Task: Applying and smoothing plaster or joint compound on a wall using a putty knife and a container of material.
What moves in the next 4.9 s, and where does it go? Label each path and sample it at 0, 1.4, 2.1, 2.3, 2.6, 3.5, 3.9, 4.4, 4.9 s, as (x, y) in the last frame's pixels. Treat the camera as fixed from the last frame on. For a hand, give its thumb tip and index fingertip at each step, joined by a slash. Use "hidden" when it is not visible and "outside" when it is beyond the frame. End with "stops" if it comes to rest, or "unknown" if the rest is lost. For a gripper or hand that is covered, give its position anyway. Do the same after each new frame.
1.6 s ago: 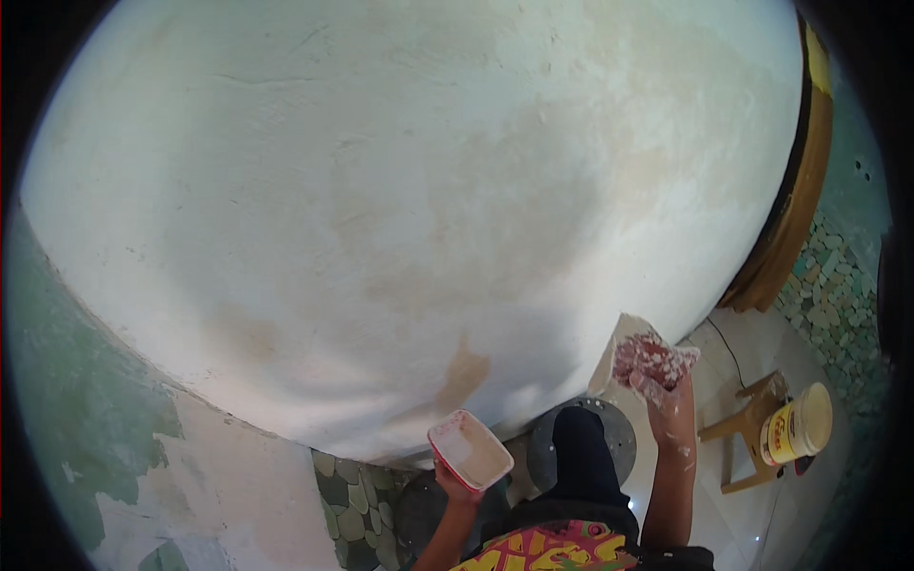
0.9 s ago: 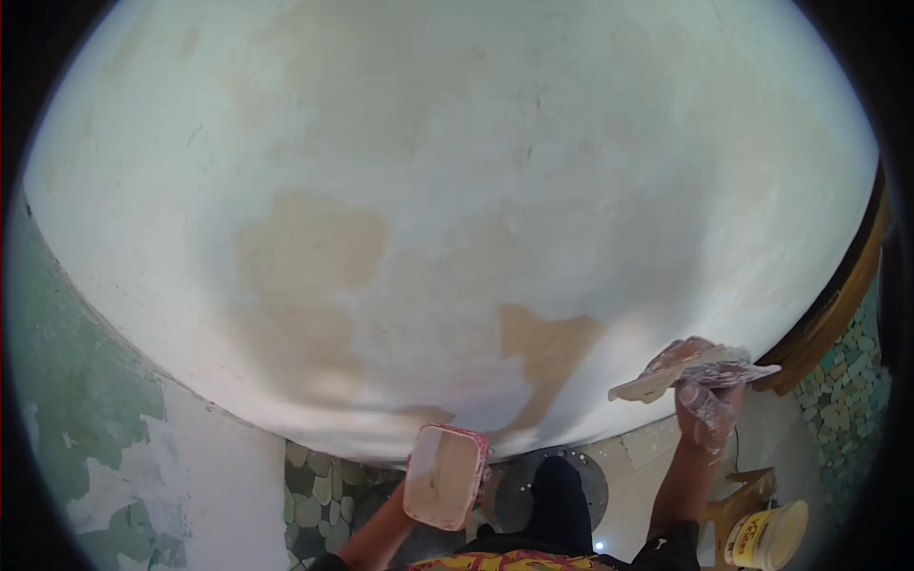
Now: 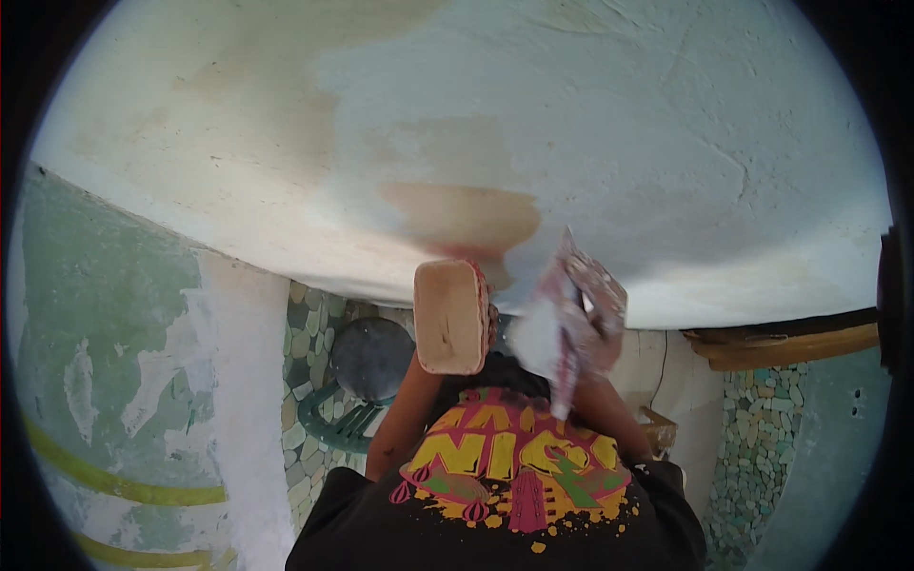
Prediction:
red plastic plaster tub: (451, 315) (439, 362) (431, 341) (427, 340) (424, 334) (429, 337) (426, 330) stops
red plastic putty scraper: (566, 317) (527, 226) (526, 224) (491, 260) (510, 234) (489, 249) (511, 227) (497, 200) (506, 209)
left hand: (448, 289)/(477, 286) (416, 334)/(467, 332) (403, 312)/(456, 315) (402, 310)/(458, 315) (396, 305)/(449, 303) (406, 298)/(450, 297) (404, 297)/(452, 300) (413, 295)/(461, 302) (407, 299)/(454, 305)
right hand: (540, 317)/(552, 289) (536, 247)/(525, 223) (529, 255)/(529, 223) (503, 282)/(497, 253) (522, 261)/(511, 231) (498, 282)/(483, 256) (514, 264)/(505, 235) (515, 243)/(499, 217) (515, 240)/(503, 213)

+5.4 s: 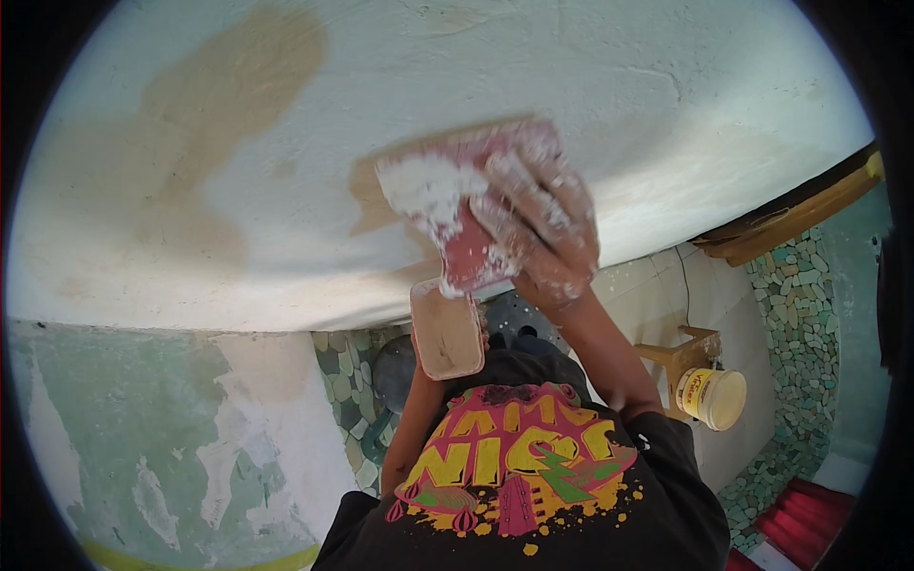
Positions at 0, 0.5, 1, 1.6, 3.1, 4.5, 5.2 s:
red plastic plaster tub: (447, 330) (451, 325) (454, 332) (449, 326) (469, 319) stops
red plastic putty scraper: (464, 200) (456, 188) (448, 234) (477, 185) (515, 207) (529, 192) (548, 195)
left hand: (417, 309)/(466, 299) (417, 305)/(468, 292) (418, 302)/(470, 288) (414, 308)/(464, 294) (434, 295)/(486, 286) (435, 303)/(482, 295) (440, 297)/(488, 288)
right hand: (484, 222)/(469, 197) (484, 211)/(460, 194) (472, 251)/(451, 234) (491, 222)/(478, 186) (535, 229)/(519, 207) (540, 222)/(527, 185) (549, 217)/(542, 189)

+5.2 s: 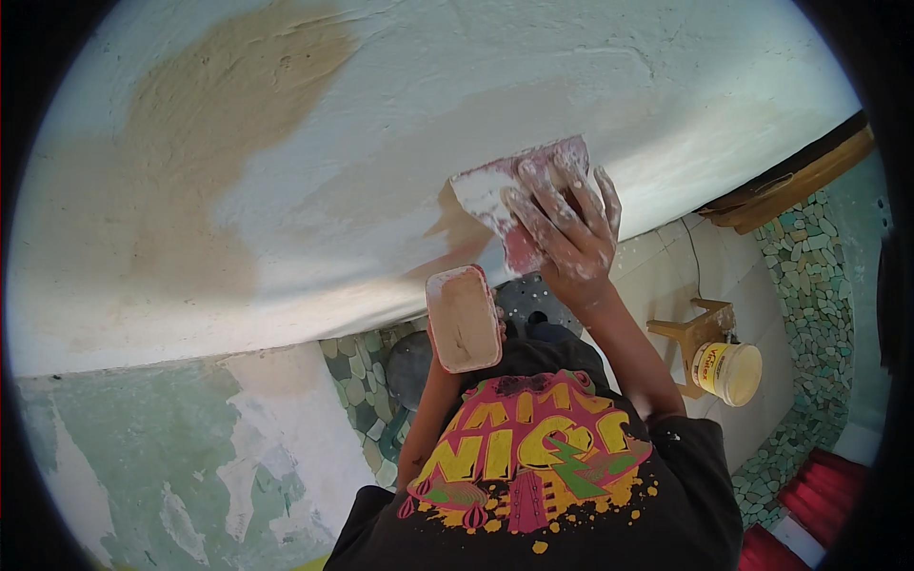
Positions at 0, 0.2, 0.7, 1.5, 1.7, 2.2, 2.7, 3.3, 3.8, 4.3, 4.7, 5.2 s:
red plastic plaster tub: (464, 318) (464, 317) (463, 318) (461, 322) (466, 317) (470, 319) (461, 337) (460, 331) (466, 335) (453, 327) (468, 328) (461, 328)
red plastic putty scraper: (517, 197) (512, 176) (506, 210) (487, 229) (514, 167) (510, 161) (435, 237) (413, 212) (395, 230) (492, 230) (480, 222) (478, 211)
left hand: (436, 301)/(482, 286) (437, 301)/(483, 289) (425, 301)/(474, 285) (431, 303)/(479, 286) (433, 301)/(481, 286) (431, 298)/(483, 281) (420, 304)/(467, 280) (417, 307)/(461, 283) (423, 303)/(463, 285) (417, 311)/(464, 289) (438, 307)/(487, 293) (446, 309)/(488, 303)
right hand: (522, 219)/(509, 192) (513, 210)/(497, 181) (505, 236)/(495, 206) (505, 254)/(486, 221) (525, 215)/(511, 173) (522, 222)/(512, 184) (466, 271)/(434, 238) (442, 269)/(408, 239) (441, 267)/(395, 233) (498, 247)/(473, 229) stops

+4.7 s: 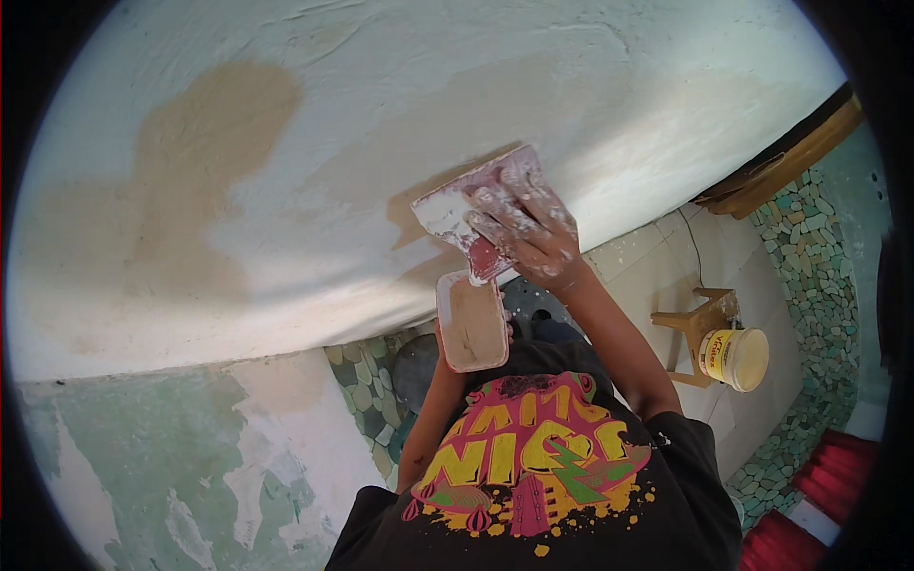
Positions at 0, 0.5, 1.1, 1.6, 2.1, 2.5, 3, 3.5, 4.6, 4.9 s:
red plastic plaster tub: (471, 321) (465, 322) (470, 319) (474, 315) (487, 310) (495, 291) (491, 299) (495, 299) (468, 317) (478, 307)
red plastic putty scraper: (478, 208) (476, 197) (490, 195) (515, 202) (508, 223) (541, 267) (535, 283) (530, 305) (539, 284) (556, 277)
left hand: (441, 302)/(489, 286) (448, 303)/(490, 296) (444, 299)/(492, 290) (447, 297)/(500, 289) (448, 293)/(483, 271) (444, 286)/(468, 259) (443, 317)/(458, 278) (441, 329)/(456, 286) (473, 335)/(453, 306) (486, 331)/(453, 310)
right hand: (499, 229)/(471, 212) (494, 231)/(476, 213) (501, 217)/(491, 190) (526, 215)/(514, 194) (529, 233)/(518, 211) (551, 277)/(552, 255) (551, 301)/(548, 280) (540, 308)/(528, 293) (538, 304)/(532, 294) (544, 303)/(536, 289)

